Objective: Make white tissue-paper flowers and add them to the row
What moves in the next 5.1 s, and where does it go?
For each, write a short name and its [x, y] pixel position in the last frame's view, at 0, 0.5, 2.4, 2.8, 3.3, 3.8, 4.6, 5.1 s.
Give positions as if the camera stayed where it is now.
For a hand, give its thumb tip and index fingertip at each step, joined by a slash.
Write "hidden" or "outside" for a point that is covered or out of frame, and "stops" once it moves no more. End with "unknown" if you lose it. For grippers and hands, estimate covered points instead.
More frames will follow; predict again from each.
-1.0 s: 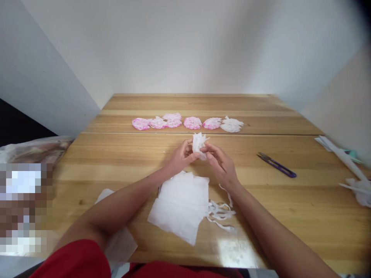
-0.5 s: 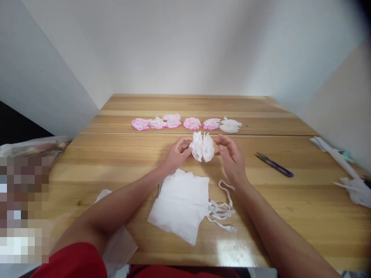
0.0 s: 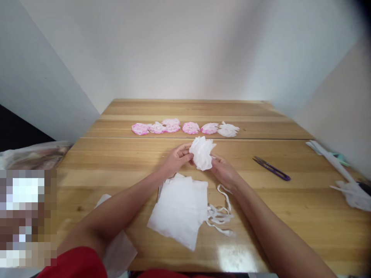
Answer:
white tissue-paper flower: [202, 153] [197, 154] [250, 135] [245, 132] stops
left hand: [196, 155]/[197, 146] [189, 148]/[194, 142] [190, 150]/[192, 151] stops
right hand: [206, 157]/[199, 155] [202, 159]/[202, 166] [249, 120]/[251, 124] [244, 126]/[241, 128] [255, 120]/[248, 119] [253, 131]/[243, 125] [253, 126]/[246, 123] [247, 130]/[241, 126]

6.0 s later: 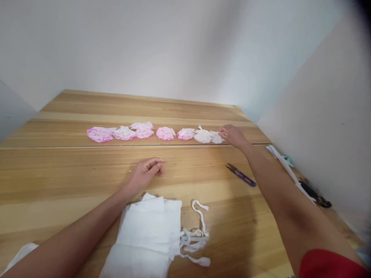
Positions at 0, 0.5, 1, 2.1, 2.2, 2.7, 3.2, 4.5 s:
right hand: [220, 134]/[217, 135] [227, 130]/[223, 124] [221, 136]/[219, 127] [219, 131]/[215, 133] [222, 130]/[218, 130] [215, 142]/[213, 128] [218, 140]/[213, 127] [189, 158]/[180, 152]

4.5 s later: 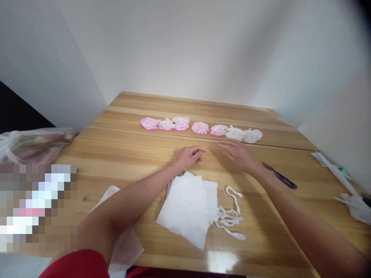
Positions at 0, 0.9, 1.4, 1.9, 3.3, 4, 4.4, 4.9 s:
white tissue-paper sheet: [187, 208] [187, 208] [187, 208] [187, 208] [187, 208] [189, 207] [191, 197] [208, 167]
left hand: [199, 154]/[205, 153] [199, 152]/[207, 152] [199, 153]/[206, 152] [200, 154]/[205, 153] [223, 157]/[232, 159] [234, 166]/[241, 170] [214, 152]/[220, 157] [211, 160]/[213, 153]
right hand: [223, 151]/[215, 145] [181, 127]/[174, 110] [182, 128]/[177, 111] [190, 168]/[185, 166] [210, 192]/[202, 190] [192, 186]/[192, 188] [203, 175]/[200, 176] [218, 160]/[215, 161]

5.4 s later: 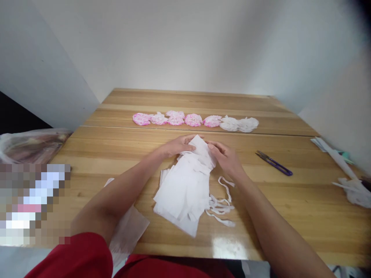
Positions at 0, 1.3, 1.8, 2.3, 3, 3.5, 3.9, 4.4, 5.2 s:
white tissue-paper sheet: [199, 154] [193, 147] [196, 145] [198, 146] [195, 143] stops
left hand: [199, 150]/[204, 138] [186, 127]/[187, 127] [192, 135]/[187, 126] [187, 140]/[192, 126] [181, 136]/[186, 121] [178, 135]/[180, 121] [181, 136]/[185, 133] [178, 141]/[181, 143] [177, 143]/[179, 146]
right hand: [209, 146]/[205, 144] [193, 146]/[194, 136] [202, 145]/[201, 133] [207, 141]/[209, 127] [201, 141]/[200, 140] [205, 142]/[204, 138] [206, 141]/[205, 136] [206, 146]/[202, 143] [205, 145]/[202, 145]

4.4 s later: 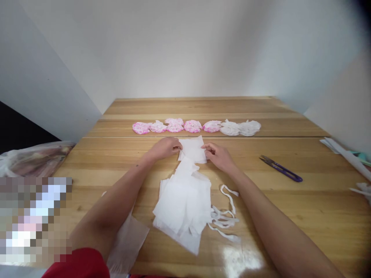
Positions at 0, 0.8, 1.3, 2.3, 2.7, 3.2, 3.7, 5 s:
left hand: [178, 148]/[181, 151] [176, 151]/[179, 154] [176, 145]/[182, 145] [172, 157]/[180, 154] [173, 154]/[177, 156] [170, 154]/[173, 156] [184, 148]/[191, 147] [195, 157]/[199, 142]
right hand: [207, 152]/[202, 150] [205, 152]/[203, 152] [211, 149]/[208, 146] [202, 153]/[211, 162] [204, 153]/[208, 162] [202, 156]/[209, 164] [199, 154]/[196, 154] [201, 144]/[204, 154]

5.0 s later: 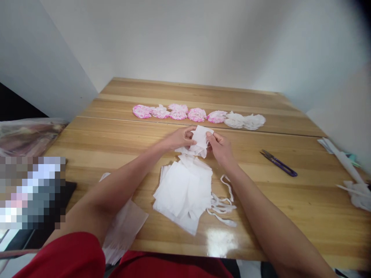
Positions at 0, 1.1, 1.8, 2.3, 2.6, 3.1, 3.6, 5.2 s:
white tissue-paper sheet: [201, 139] [199, 131] [199, 136] [197, 134] [197, 133] [192, 137] [188, 138] [214, 104]
left hand: [199, 145]/[203, 131] [197, 131]/[198, 132] [193, 125]/[191, 131] [185, 120]/[181, 129] [185, 119]/[182, 127] [182, 122]/[181, 128] [176, 123]/[175, 128] [193, 140]/[198, 138]
right hand: [206, 133]/[208, 143] [206, 135]/[202, 126] [206, 135]/[204, 133] [208, 135]/[205, 134] [208, 134]/[205, 137] [201, 136]/[203, 141] [200, 141]/[208, 145] [218, 100]/[220, 88]

